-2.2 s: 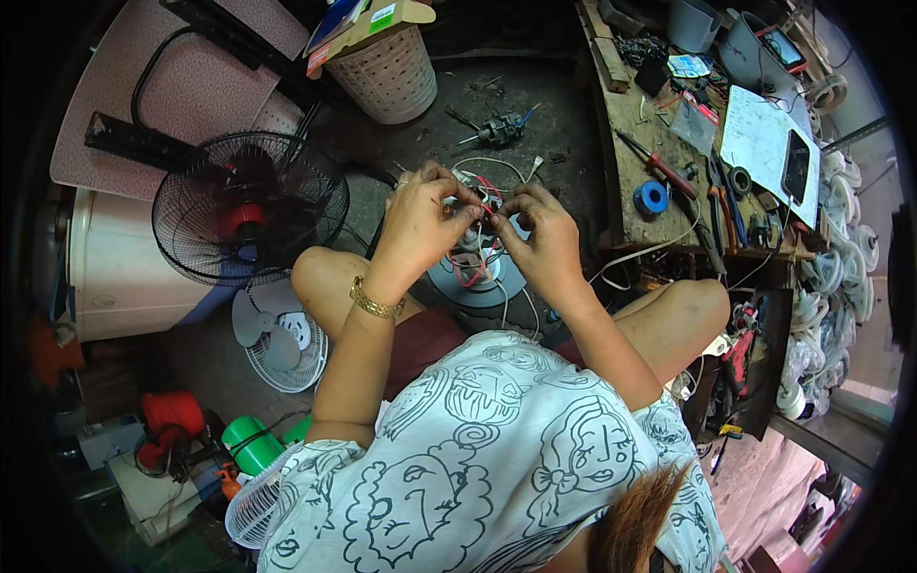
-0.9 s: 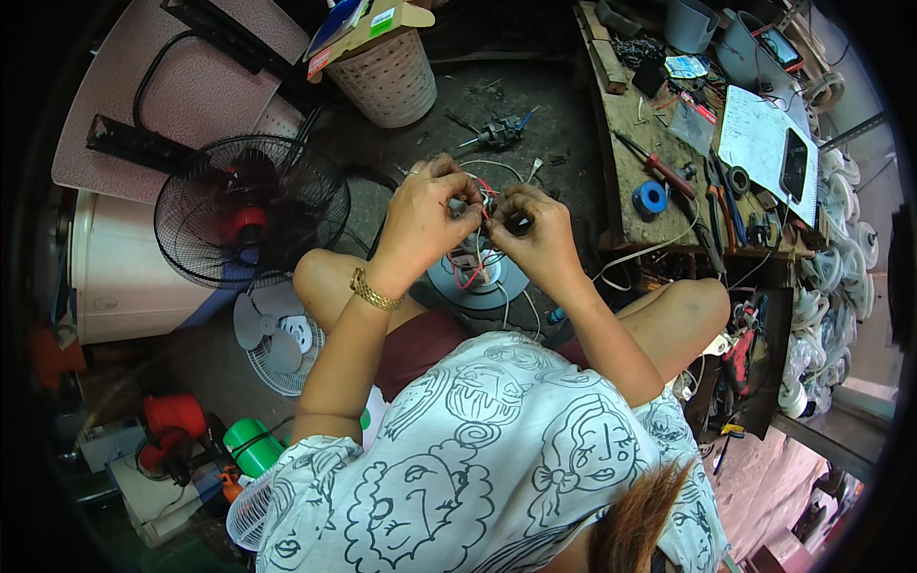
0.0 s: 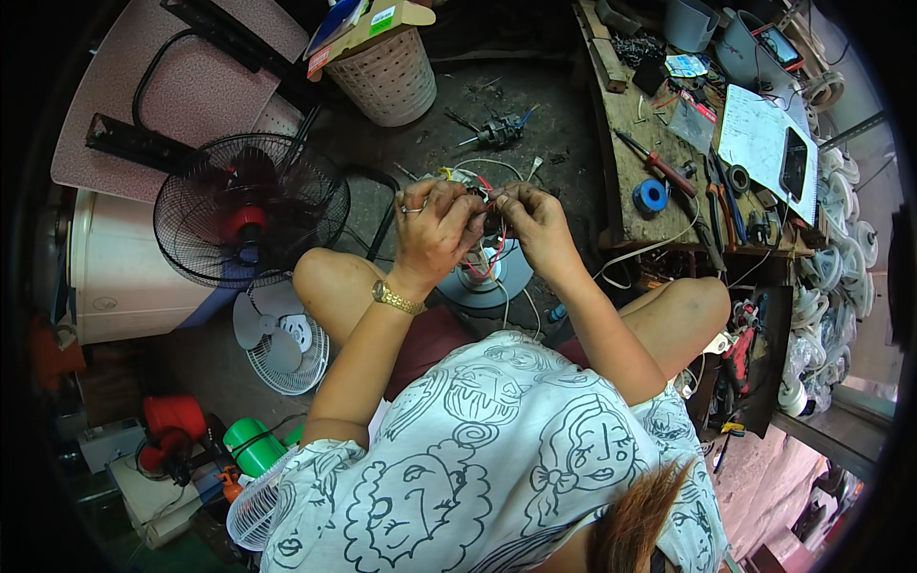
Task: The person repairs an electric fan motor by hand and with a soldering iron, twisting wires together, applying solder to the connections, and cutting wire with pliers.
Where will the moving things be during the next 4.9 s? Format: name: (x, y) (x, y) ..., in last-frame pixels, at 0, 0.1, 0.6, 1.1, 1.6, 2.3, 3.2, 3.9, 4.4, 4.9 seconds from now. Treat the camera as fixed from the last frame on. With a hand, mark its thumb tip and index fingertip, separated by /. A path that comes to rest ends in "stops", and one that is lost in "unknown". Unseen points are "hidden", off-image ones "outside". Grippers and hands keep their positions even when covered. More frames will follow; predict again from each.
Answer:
fan motor with loose wires on round base: (483, 222) (483, 222) (474, 215) (475, 216) (476, 216) (474, 227) (467, 203) stops
left hand: (472, 219)/(475, 206) (473, 220)/(477, 208) (481, 223)/(480, 208) (469, 207)/(472, 205) (465, 199)/(472, 180) (475, 198)/(471, 190) (479, 219)/(474, 212) (486, 229)/(482, 223) (485, 231)/(484, 222) (475, 234)/(477, 222)
right hand: (496, 200)/(492, 208) (496, 198)/(491, 205) (491, 209)/(488, 198) (489, 219)/(496, 203) (488, 219)/(495, 203) (499, 217)/(491, 195) (498, 208)/(501, 194) (508, 207)/(504, 196) (507, 217)/(501, 203) (489, 214)/(489, 196)

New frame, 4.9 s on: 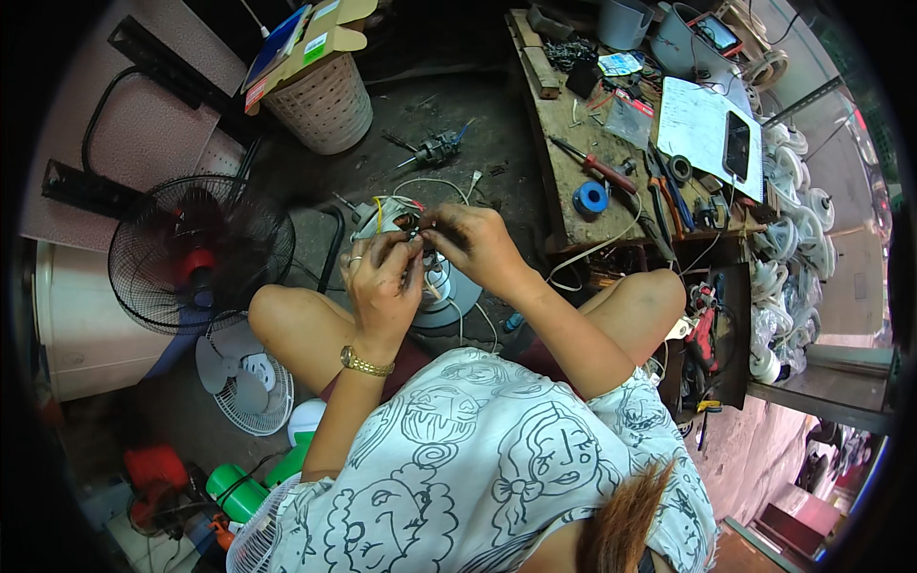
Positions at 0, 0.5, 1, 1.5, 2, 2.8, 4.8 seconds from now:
red-handled soldering iron: (596, 165) (596, 165) (587, 164) (630, 155) (630, 170) (619, 170) (610, 159)
fan motor with loose wires on round base: (403, 225) (404, 232) (410, 235) (415, 234) (416, 232) (417, 256) (417, 256)
left hand: (417, 259)/(417, 247) (424, 274)/(419, 252) (423, 269)/(416, 248) (428, 264)/(425, 238) (431, 280)/(425, 242) (401, 241)/(388, 210) (555, 171)/(546, 152)
right hand: (428, 238)/(426, 220) (514, 182)/(513, 163) (603, 172)/(612, 159) (622, 172)/(628, 174) (592, 189)/(616, 199) (575, 197)/(616, 191) (587, 202)/(602, 190)

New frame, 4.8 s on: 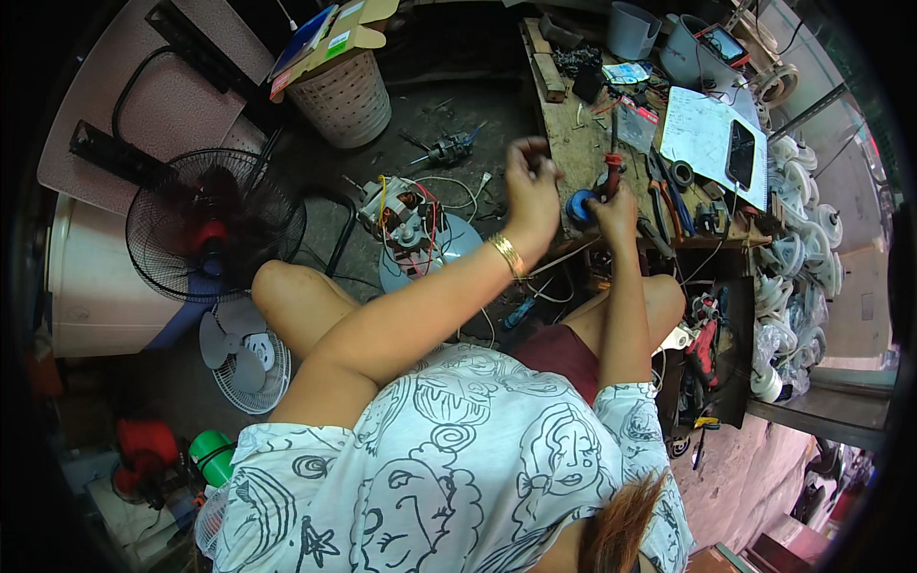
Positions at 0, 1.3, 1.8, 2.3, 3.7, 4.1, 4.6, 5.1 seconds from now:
red-handled soldering iron: (613, 160) (558, 164) (489, 143) (469, 169) (496, 161) (511, 165) (439, 163) (449, 177)
blue solder spool: (582, 208) (503, 270) stops
fan motor with loose wires on round base: (405, 222) (405, 222) (405, 222) (401, 219) (397, 203) (394, 204) stops
left hand: (554, 164)/(546, 145) (422, 152)/(423, 145) (437, 160)/(439, 152) (349, 157)/(357, 158) (404, 198)/(405, 200) (406, 209)/(405, 207) (406, 207)/(401, 210) (401, 206)/(394, 213)
right hand: (590, 203)/(605, 191) (528, 183)/(544, 169) (452, 182)/(459, 176) (432, 223)/(440, 208) (480, 185)/(487, 178) (505, 186)/(509, 175) (424, 200)/(433, 200) (434, 203)/(439, 205)

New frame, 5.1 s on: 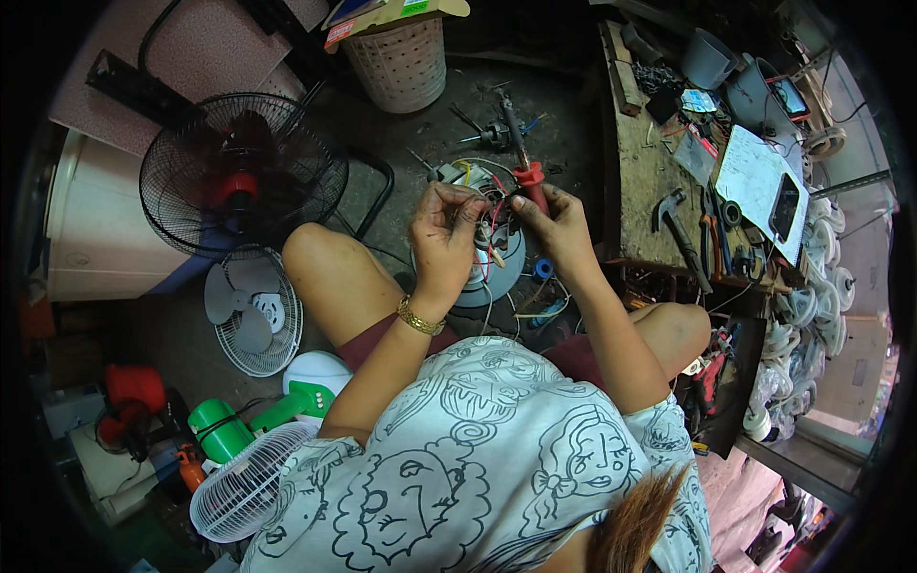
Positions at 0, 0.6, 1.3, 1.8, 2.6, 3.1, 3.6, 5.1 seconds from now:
red-handled soldering iron: (529, 175) (580, 189) (571, 193) (569, 194) (566, 196) stops
right hand: (511, 200)/(511, 201) (604, 207)/(602, 190) (608, 212)/(602, 188) unknown

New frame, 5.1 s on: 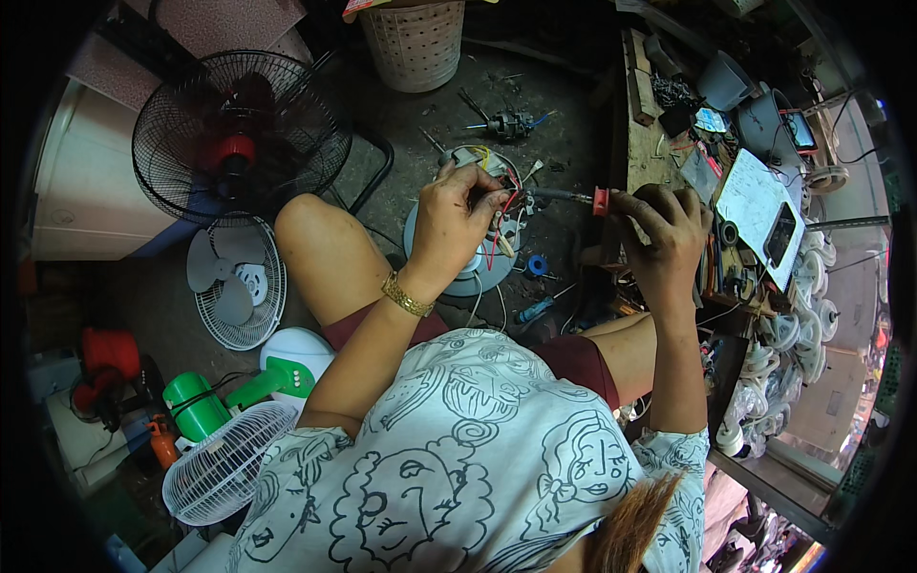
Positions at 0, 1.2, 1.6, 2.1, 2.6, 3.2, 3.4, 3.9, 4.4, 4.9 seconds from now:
red-handled soldering iron: (599, 202) (597, 199) (597, 199) (599, 202) (730, 182) (566, 165) (565, 177) (572, 158) stops
blue solder spool: (536, 266) (536, 266) (536, 266) (536, 266) (536, 266) (536, 266) (536, 266) (536, 266) (541, 249) (635, 259)
left hand: (499, 195)/(489, 195) (500, 192)/(487, 193) (503, 202)/(488, 198) (500, 196)/(484, 192) (478, 191)/(469, 187) (448, 198)/(441, 194) (435, 195)/(419, 185) (513, 133)/(514, 128) (491, 260)/(491, 221) (309, 342)/(329, 332)
right hand: (620, 221)/(617, 196) (622, 219)/(617, 193) (621, 220)/(618, 192) (620, 221)/(618, 196) (727, 209)/(734, 197) (550, 178)/(555, 171) (550, 182)/(553, 183) (550, 216)/(552, 205) (531, 250)/(542, 240) (629, 274)/(633, 239)

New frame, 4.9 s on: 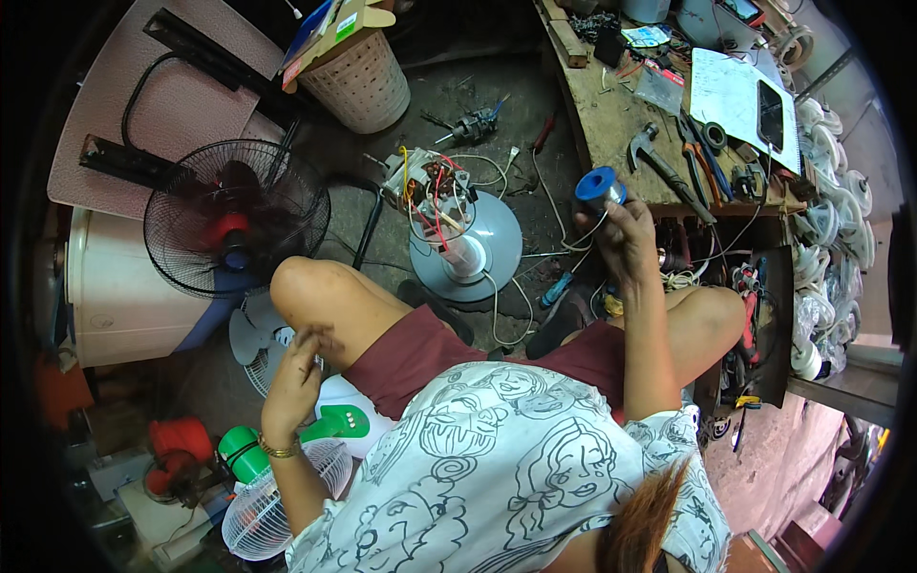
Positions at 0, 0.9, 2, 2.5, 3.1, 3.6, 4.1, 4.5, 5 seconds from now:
blue solder spool: (600, 191) (582, 314) (604, 274) (603, 228) (594, 249) (640, 148) (686, 87) stops
left hand: (317, 362)/(332, 349) (570, 284)/(565, 278) (574, 267)/(569, 270) (572, 263)/(570, 259) (576, 243)/(573, 237) (578, 261)/(607, 222) (443, 287)/(444, 271) (430, 229)/(413, 219) (443, 229)/(442, 222)
right hand: (602, 209)/(600, 175) (579, 336)/(583, 271) (622, 289)/(613, 239) (595, 250)/(613, 214) (585, 276)/(603, 228) (635, 168)/(649, 142) (683, 81)/(690, 68) (704, 147)/(716, 145) (724, 150)/(724, 147)

